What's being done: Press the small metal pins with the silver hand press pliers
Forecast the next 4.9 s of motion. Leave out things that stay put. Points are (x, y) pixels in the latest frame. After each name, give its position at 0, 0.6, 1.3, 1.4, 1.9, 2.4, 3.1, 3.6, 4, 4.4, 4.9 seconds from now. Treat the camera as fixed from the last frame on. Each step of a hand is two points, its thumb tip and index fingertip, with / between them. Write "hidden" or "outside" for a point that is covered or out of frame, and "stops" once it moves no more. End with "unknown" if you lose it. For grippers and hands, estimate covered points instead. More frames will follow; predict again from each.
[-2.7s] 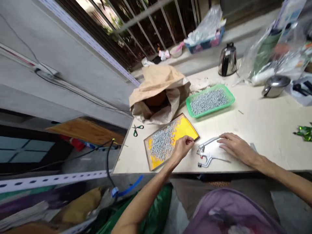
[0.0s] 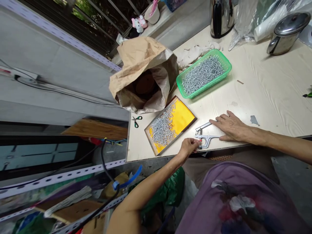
silver hand press pliers: (207, 134) (213, 131) (212, 130) (212, 129) (207, 126) (205, 126) (202, 130) (202, 130) (206, 127) (205, 127) (208, 129)
small metal pin: hidden hidden hidden hidden hidden hidden hidden (180, 122) (198, 133) (200, 136) (203, 138)
left hand: (203, 141)/(200, 145) (216, 137)/(215, 122) (221, 128)/(217, 129) (220, 126)/(217, 129) (223, 134)/(227, 130) (222, 160)/(230, 158) (170, 120)/(172, 121) (182, 123)/(181, 123) (200, 133)/(198, 135) (202, 136)/(200, 138) (208, 139)/(203, 141)
right hand: (219, 136)/(210, 122) (224, 137)/(216, 121) (221, 125)/(224, 127) (219, 123)/(223, 127) (222, 113)/(223, 112) (199, 133)/(197, 139) (189, 94)/(183, 86) (181, 114)/(181, 116) (218, 131)/(217, 133) (221, 129)/(219, 135) (220, 135)/(213, 120)

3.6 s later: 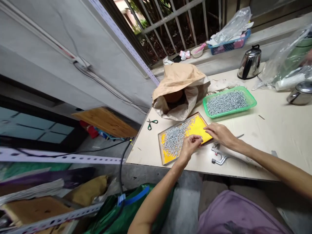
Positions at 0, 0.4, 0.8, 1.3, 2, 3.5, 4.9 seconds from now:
silver hand press pliers: (223, 152) (224, 151) (225, 150) (226, 153) (231, 152) (227, 150) (227, 153)
small metal pin: (201, 138) (215, 154) (216, 157) (218, 161) hidden hidden hidden
left hand: (204, 139)/(202, 139) (218, 154)/(214, 156) (218, 158)/(215, 159) (223, 164)/(217, 165) (228, 159)/(227, 152) (252, 182)/(254, 181) (187, 137)/(189, 139)
right hand: (206, 130)/(204, 133) (235, 158)/(234, 160) (241, 157)/(237, 162) (236, 163)/(232, 145) (237, 156)/(237, 148) (219, 157)/(221, 162) (238, 159)/(237, 162)

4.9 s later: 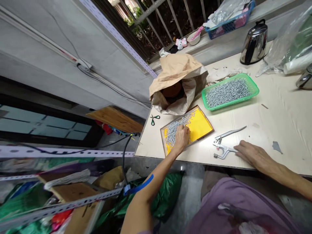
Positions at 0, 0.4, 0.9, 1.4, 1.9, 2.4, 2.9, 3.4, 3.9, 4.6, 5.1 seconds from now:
silver hand press pliers: (226, 144) (225, 143) (225, 144) (225, 147) (224, 147) (225, 147) (227, 149) (227, 149) (226, 150) (238, 150) (231, 144)
small metal pin: hidden (214, 147) (217, 152) (218, 154) (218, 153) (218, 155) (218, 157) (218, 157) (218, 157) hidden hidden
left hand: (187, 130)/(189, 132) (215, 146)/(213, 148) (218, 153)/(216, 157) (219, 156)/(216, 158) (217, 153)/(214, 157) (220, 157)/(215, 160) (220, 159)/(216, 160) (219, 159)/(217, 161) (220, 158)/(217, 161) (237, 157)/(240, 141) (236, 145)/(233, 145)
right hand: (236, 149)/(236, 153) (238, 149)/(235, 153) (241, 151)/(236, 155) (235, 155)/(228, 132) (236, 153)/(233, 137) (234, 153)/(230, 135) (240, 136)/(236, 139) (236, 155)/(233, 137) (239, 156)/(236, 143) (246, 159)/(241, 143) (238, 143)/(240, 144)

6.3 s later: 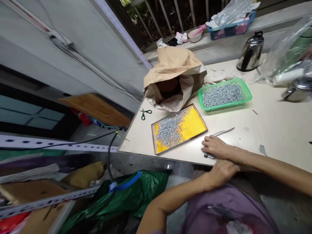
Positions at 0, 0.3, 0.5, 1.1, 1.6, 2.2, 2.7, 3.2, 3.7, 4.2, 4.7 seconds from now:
silver hand press pliers: (214, 142) (211, 142) (213, 146) (215, 143) (215, 143) (215, 145) (215, 145) (221, 146) (221, 146) (212, 146) (212, 143)
small metal pin: hidden hidden hidden (202, 142) (206, 149) (205, 151) hidden hidden hidden hidden hidden
right hand: (205, 150)/(206, 155) (201, 141)/(203, 146) (206, 111)/(203, 113) (224, 152)/(223, 150) (225, 151)/(226, 154) (223, 155)/(219, 132) (226, 150)/(218, 138) (228, 154)/(227, 143) (230, 146)/(229, 151) (228, 133)/(229, 136) (201, 152)/(204, 156)

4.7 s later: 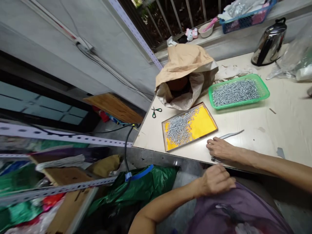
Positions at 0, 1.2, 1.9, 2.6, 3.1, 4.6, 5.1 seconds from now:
silver hand press pliers: (222, 143) (222, 146) (223, 147) (223, 148) (224, 148) (230, 145) (222, 145)
left hand: (231, 183)/(234, 184) (217, 152)/(213, 155) (217, 158)/(210, 160) (218, 158)/(210, 161) (218, 158)/(211, 160) (236, 146)/(233, 148) (239, 160)/(243, 155)
right hand: (211, 151)/(214, 155) (233, 153)/(233, 157) (234, 155)/(234, 156) (231, 155)/(229, 137) (233, 156)/(230, 136) (238, 145)/(240, 149) (240, 131)/(239, 133)

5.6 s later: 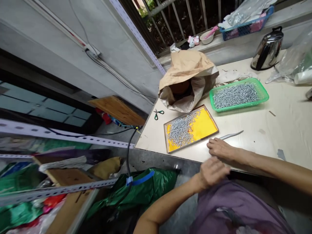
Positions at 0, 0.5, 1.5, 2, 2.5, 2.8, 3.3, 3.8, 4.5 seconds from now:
silver hand press pliers: (222, 144) (222, 149) (225, 148) (224, 147) (224, 148) (224, 149) (230, 147) (231, 148) (224, 148)
left hand: (224, 170)/(229, 171) (191, 129)/(191, 133) (213, 154)/(213, 156) (214, 155)/(211, 159) (216, 157)/(210, 161) (218, 157)/(211, 161) (231, 155)/(232, 143) (236, 151)/(233, 150) (244, 169)/(248, 161)
right hand: (211, 151)/(213, 155) (227, 104)/(224, 101) (238, 156)/(234, 159) (237, 156)/(232, 158) (234, 160)/(228, 137) (235, 157)/(229, 139) (237, 156)/(233, 143) (240, 151)/(240, 151) (240, 135)/(240, 136)

